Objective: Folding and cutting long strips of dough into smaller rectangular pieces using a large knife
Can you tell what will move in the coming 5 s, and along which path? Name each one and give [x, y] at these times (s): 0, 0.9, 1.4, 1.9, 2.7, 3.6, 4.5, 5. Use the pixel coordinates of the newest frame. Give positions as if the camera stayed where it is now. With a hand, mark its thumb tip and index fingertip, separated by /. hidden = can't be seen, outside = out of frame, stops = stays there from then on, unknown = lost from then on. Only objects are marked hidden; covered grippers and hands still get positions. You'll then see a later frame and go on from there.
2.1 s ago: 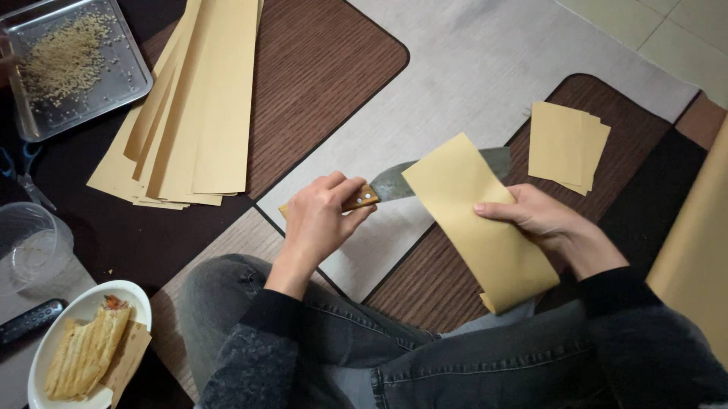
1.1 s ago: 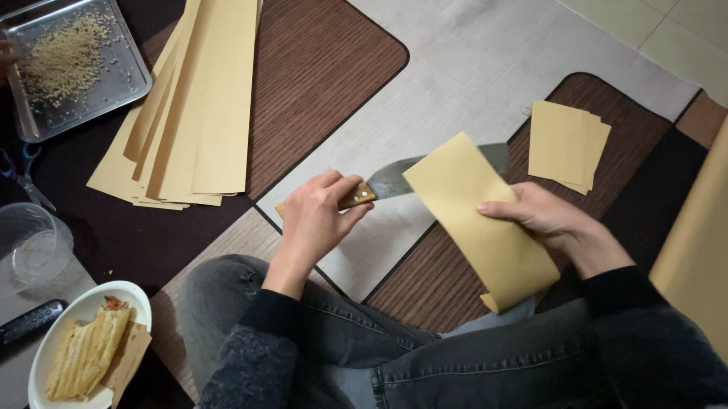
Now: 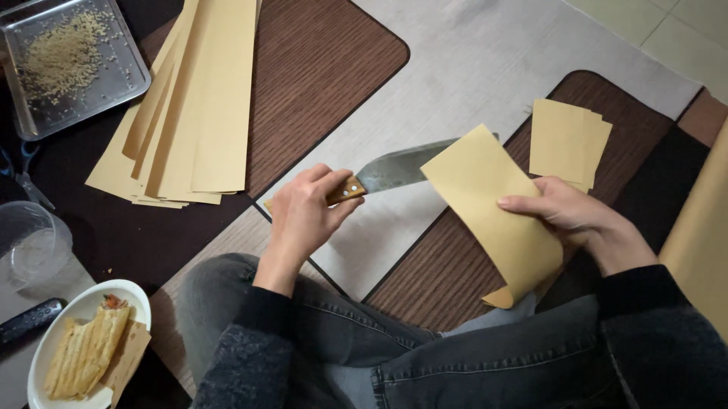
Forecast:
large knife with wooden handle: [384, 174] [384, 174] [396, 182] [386, 177] [323, 165] [325, 172] stops
yellow dough strip: [493, 210] [483, 218] [470, 230] [473, 228] [484, 215] [410, 189] [390, 191] [388, 184]
left hand: [357, 204]/[350, 178] [356, 205]/[349, 180] [374, 213]/[369, 188] [356, 207]/[350, 183] [314, 204]/[303, 178] [381, 187]/[378, 196] [353, 187]/[353, 187] [345, 181]/[343, 178]
right hand: [506, 205]/[512, 208] [495, 214]/[502, 214] [473, 227]/[481, 228] [478, 223]/[487, 224] [477, 206]/[489, 206] [461, 213]/[455, 215] [495, 193]/[496, 200] [471, 227]/[474, 212]

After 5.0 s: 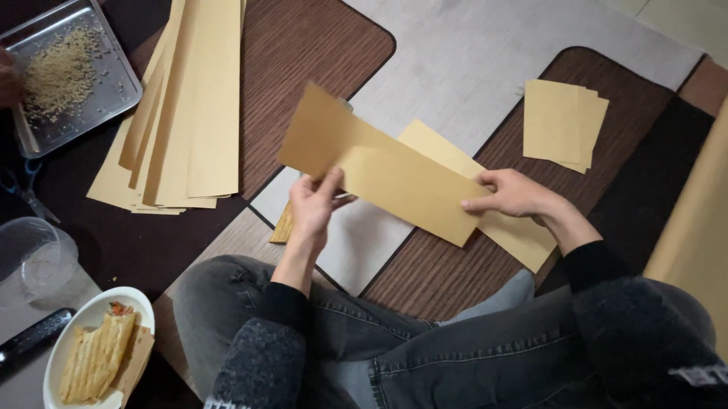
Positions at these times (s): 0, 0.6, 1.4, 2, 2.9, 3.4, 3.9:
yellow dough strip: [381, 170] [422, 194] [416, 207] [415, 205] [413, 205] [413, 205] [419, 206]
left hand: [337, 171]/[336, 167] [398, 209]/[418, 177] [419, 233]/[426, 205] [378, 214]/[379, 184] [378, 216]/[379, 186] stops
right hand: [468, 210]/[472, 194] [461, 193]/[464, 197] [451, 202]/[456, 206] [453, 200]/[457, 206] [451, 201]/[455, 205] [451, 200]/[455, 206] [456, 200]/[462, 207]

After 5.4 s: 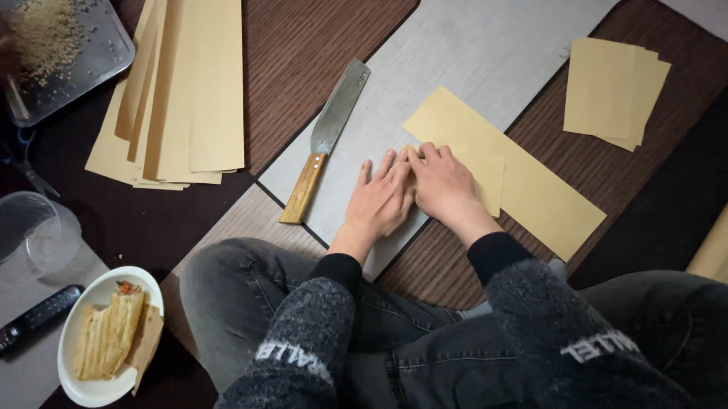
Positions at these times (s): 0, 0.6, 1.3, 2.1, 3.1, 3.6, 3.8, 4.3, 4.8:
yellow dough strip: [457, 182] [460, 180] [459, 171] [460, 170] [453, 170] [461, 178] [462, 183] [466, 203] [470, 224]
left hand: [412, 195]/[410, 164] [413, 219]/[402, 194] [411, 233]/[400, 212] [420, 233]/[402, 211] [411, 226]/[404, 207] [409, 226]/[402, 204] [407, 219]/[399, 196] [403, 166]/[401, 162] [429, 195]/[427, 196]
right hand: [419, 191]/[414, 156] [416, 184]/[416, 150] [429, 170]/[416, 146] [425, 173]/[409, 148] [452, 160]/[449, 126] [473, 169]/[482, 150] [473, 168]/[482, 164] [487, 189]/[483, 170] [459, 182]/[461, 181]

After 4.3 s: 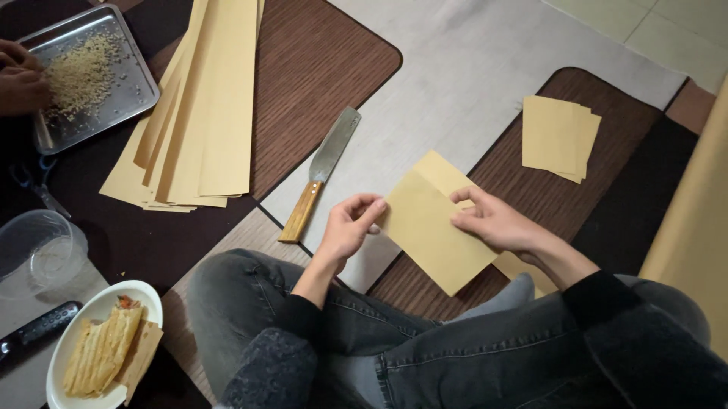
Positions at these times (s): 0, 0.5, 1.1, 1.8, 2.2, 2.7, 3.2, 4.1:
large knife with wooden handle: [320, 170] [320, 170] [320, 170] [320, 170] [320, 170] [320, 170] [320, 161] [378, 174]
yellow dough strip: [439, 232] [443, 249] [438, 255] [449, 232] [442, 229] [495, 199] [495, 193] [530, 169]
left hand: [386, 202]/[384, 200] [408, 224]/[407, 227] [418, 229]/[418, 235] [408, 214]/[407, 223] [390, 203]/[390, 211] [336, 202]/[330, 175] [309, 193]/[295, 157] [348, 207]/[334, 189]
right hand: [455, 218]/[451, 205] [432, 213]/[434, 214] [421, 221]/[422, 221] [444, 197]/[447, 204] [440, 242]/[450, 244] [499, 209]/[505, 214] [503, 198]/[498, 203] [536, 174]/[528, 177]

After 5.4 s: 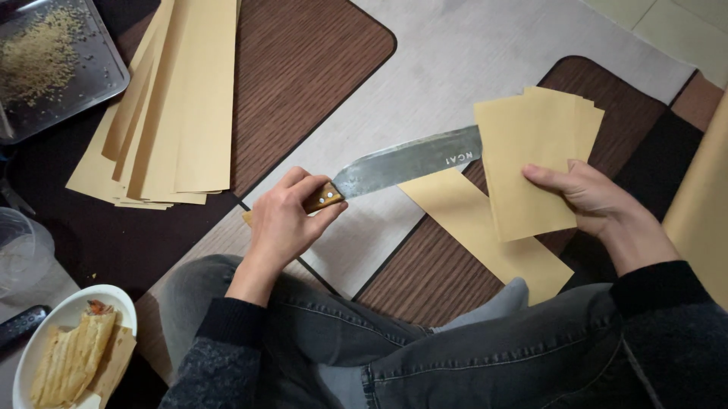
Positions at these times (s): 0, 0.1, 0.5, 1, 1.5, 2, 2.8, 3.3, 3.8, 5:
large knife with wooden handle: [369, 175] [369, 175] [383, 190] [386, 190] [387, 189] [387, 191] [388, 189] [384, 187] [388, 191] [394, 195]
yellow dough strip: [527, 168] [522, 169] [479, 195] [469, 206] [470, 206] [469, 208] [471, 207] [477, 204] [473, 205] [472, 211]
left hand: [341, 203]/[327, 184] [342, 204]/[329, 185] [364, 215]/[355, 195] [368, 216]/[360, 197] [370, 219]/[360, 194] [369, 220]/[360, 197] [370, 217]/[361, 195] [362, 216]/[355, 191] [367, 218]/[359, 195] [375, 217]/[369, 196]
right hand: [533, 172]/[526, 176] [526, 175]/[522, 177] [479, 202]/[488, 207] [469, 213]/[480, 218] [471, 213]/[480, 219] [469, 214]/[479, 219] [471, 213]/[481, 218] [477, 213]/[485, 216] [473, 213]/[481, 214] [474, 220]/[484, 223]

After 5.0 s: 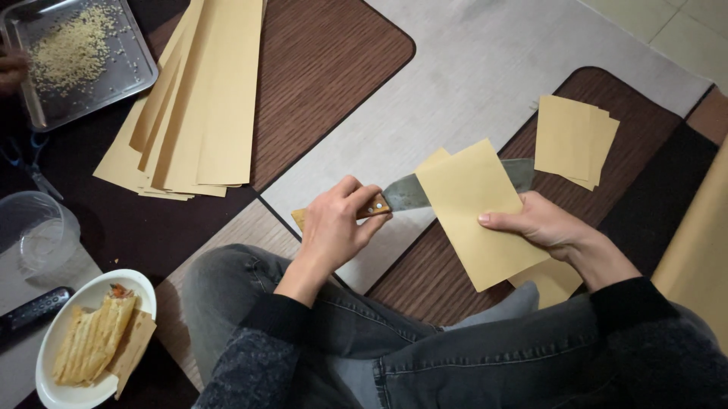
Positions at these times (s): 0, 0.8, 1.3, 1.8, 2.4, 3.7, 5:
large knife with wooden handle: [408, 193] [408, 193] [393, 181] [401, 189] [403, 193] [395, 184] [398, 186]
yellow dough strip: [480, 214] [477, 215] [498, 200] [482, 211] [472, 218] [477, 208] [479, 210]
left hand: [383, 216]/[379, 194] [384, 217]/[379, 194] [368, 204]/[360, 184] [375, 214]/[369, 191] [381, 217]/[376, 193] [368, 213]/[363, 186] [372, 210]/[365, 188]
right hand: [481, 222]/[491, 226] [480, 222]/[489, 224] [503, 208]/[504, 206] [484, 220]/[493, 222] [471, 225]/[480, 228] [478, 215]/[489, 218] [480, 218]/[490, 221]

